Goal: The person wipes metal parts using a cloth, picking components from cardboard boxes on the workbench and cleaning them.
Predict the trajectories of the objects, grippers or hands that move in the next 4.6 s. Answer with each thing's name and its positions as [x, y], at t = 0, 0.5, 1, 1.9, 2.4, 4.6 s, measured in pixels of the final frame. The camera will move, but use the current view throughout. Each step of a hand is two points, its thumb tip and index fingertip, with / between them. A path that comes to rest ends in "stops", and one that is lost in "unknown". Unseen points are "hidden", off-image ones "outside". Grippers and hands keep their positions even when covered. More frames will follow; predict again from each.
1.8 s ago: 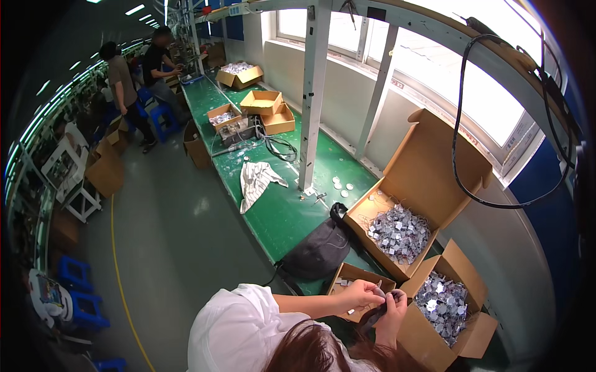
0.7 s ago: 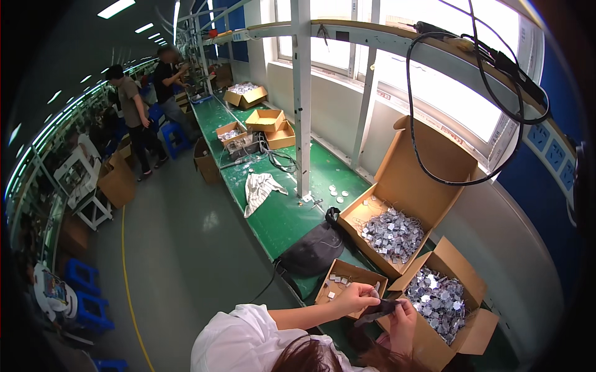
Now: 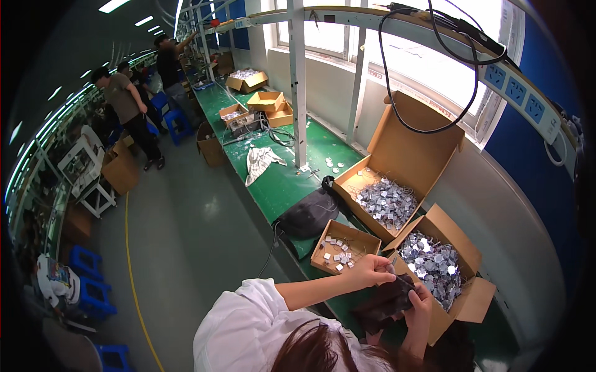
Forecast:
dark cleaning cloth: [389, 299] [405, 306] [407, 302] [396, 293] [388, 294] [394, 292]
small square metal part with wires: [392, 266] [399, 263] [411, 289] [396, 285] hidden [399, 281]
left hand: [395, 277]/[393, 277] [393, 266]/[391, 278] [401, 282]/[396, 298] [391, 287]/[384, 299] [386, 284]/[378, 295] [389, 281]/[382, 293]
right hand: [411, 292]/[410, 291] [424, 290]/[419, 285] [417, 296]/[413, 281] [396, 289]/[397, 284] [395, 282]/[388, 284] [407, 279]/[394, 277]

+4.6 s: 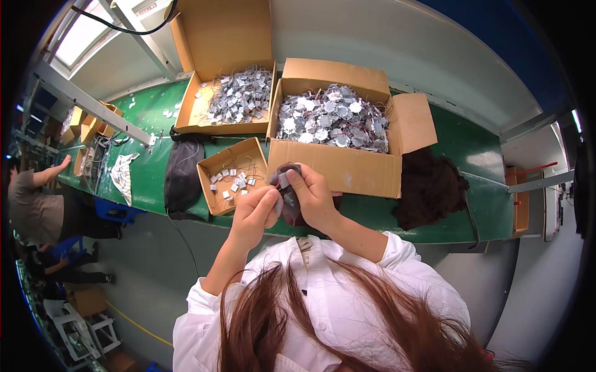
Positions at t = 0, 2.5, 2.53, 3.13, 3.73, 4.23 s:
dark cleaning cloth: [290, 195] [293, 203] [294, 197] [289, 207] [294, 207] [294, 205]
left hand: [270, 190]/[276, 208] [272, 195]/[273, 197] [274, 194]/[274, 196] [277, 197]/[279, 194] [280, 193]/[281, 194] [282, 195]/[283, 196]
right hand: [289, 171]/[277, 178] [290, 179]/[287, 174] [292, 176]/[289, 172] [293, 185]/[285, 183] [288, 178]/[289, 184] [290, 177]/[291, 186]

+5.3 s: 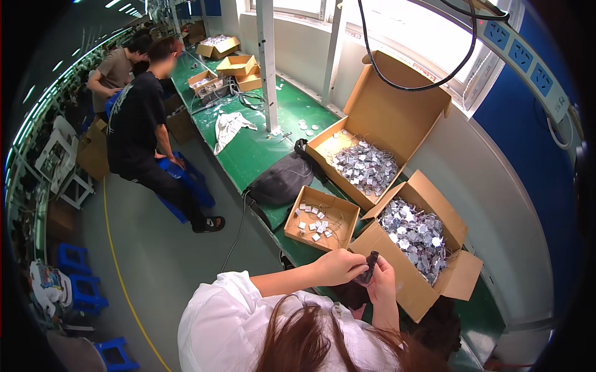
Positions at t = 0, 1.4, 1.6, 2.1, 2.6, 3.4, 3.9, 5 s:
dark cleaning cloth: [366, 272] [359, 271] [358, 272] [359, 268] [364, 262] [344, 234] [350, 250] [342, 233]
left hand: [365, 270]/[361, 268] [361, 266]/[356, 265] [361, 263]/[356, 263] [362, 263]/[356, 262] [340, 240]/[336, 241] [251, 169]/[252, 174] [204, 94]/[192, 80] [205, 82]/[195, 65]
right hand: [371, 260]/[366, 258] [371, 259]/[367, 259] [371, 257]/[367, 257] [370, 256]/[366, 255] [382, 246]/[377, 248] [342, 237]/[349, 225] [344, 243]/[351, 240] [356, 226]/[355, 225]

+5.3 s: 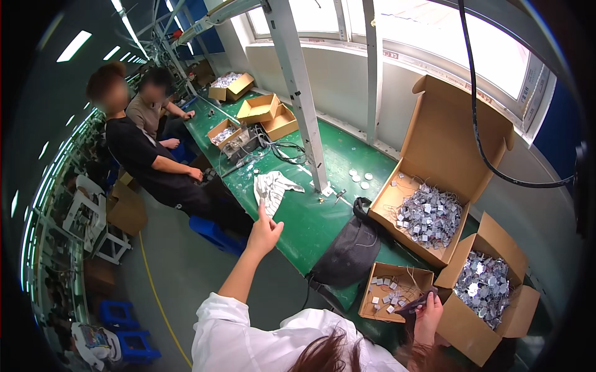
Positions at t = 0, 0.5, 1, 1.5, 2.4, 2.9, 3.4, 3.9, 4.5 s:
dark cleaning cloth: [416, 304] [416, 306] [415, 303] [419, 309] [420, 305] [410, 309] [400, 307] [404, 304] [406, 307]
left hand: [281, 224]/[260, 201] [295, 248]/[295, 246] [265, 187]/[259, 167] [206, 130]/[191, 110] [276, 191]/[259, 168] [366, 271]/[366, 262] [393, 300]/[396, 283] [236, 158]/[232, 127] [209, 124]/[190, 111]
right hand: [429, 294]/[428, 293] [424, 298]/[426, 295] [429, 295]/[429, 292] [436, 305]/[435, 302] [431, 299]/[430, 297] [425, 297]/[420, 299] [409, 299]/[405, 300] [414, 298]/[413, 296] [417, 299]/[415, 298]

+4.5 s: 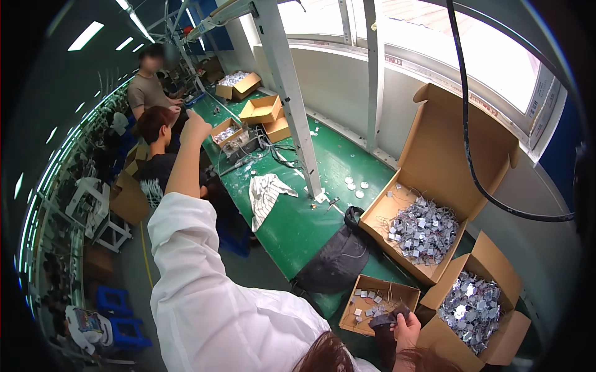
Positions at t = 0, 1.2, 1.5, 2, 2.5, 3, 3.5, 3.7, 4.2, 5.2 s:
dark cleaning cloth: [387, 322] [381, 318] [381, 317] [383, 315] [376, 312] [380, 311] stops
left hand: [206, 127]/[188, 113] [367, 319]/[365, 317] [368, 316]/[365, 315] [287, 196]/[280, 200] [375, 300]/[375, 293] [371, 304]/[370, 305] [372, 307]/[369, 308] [373, 309]/[372, 310] [372, 318]/[370, 317] [369, 319]/[368, 318]
right hand: [399, 315]/[398, 314] [387, 313]/[385, 313] [387, 311]/[386, 312] [389, 309]/[390, 307] [378, 304]/[379, 304] [384, 304]/[382, 304] [386, 305]/[384, 306] [386, 307]/[386, 306] [380, 313]/[382, 309] [383, 313]/[381, 312]

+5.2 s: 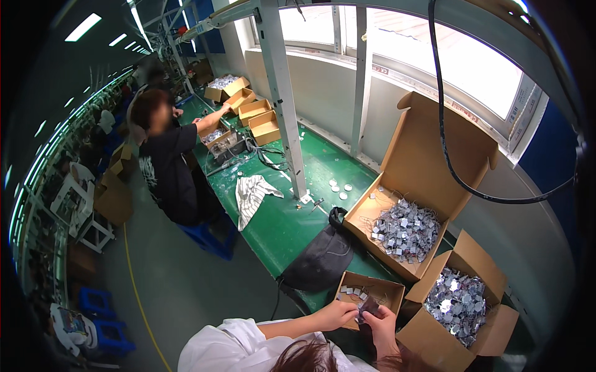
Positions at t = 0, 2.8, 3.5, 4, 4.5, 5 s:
dark cleaning cloth: [368, 311] [373, 293] [372, 298] [373, 302] [371, 302] [379, 303]
small square metal part with wires: hidden [380, 281] [376, 291] [377, 299] [368, 295] [375, 294]
left hand: [357, 314]/[356, 314] [366, 282]/[370, 282] [369, 294]/[369, 294] [366, 298]/[365, 299] [359, 298]/[358, 299] [357, 295]/[359, 300]
right hand: [370, 309]/[368, 307] [388, 279]/[384, 278] [379, 294]/[382, 285] [382, 295]/[381, 290] [375, 291]/[376, 289] [399, 293]/[390, 290]

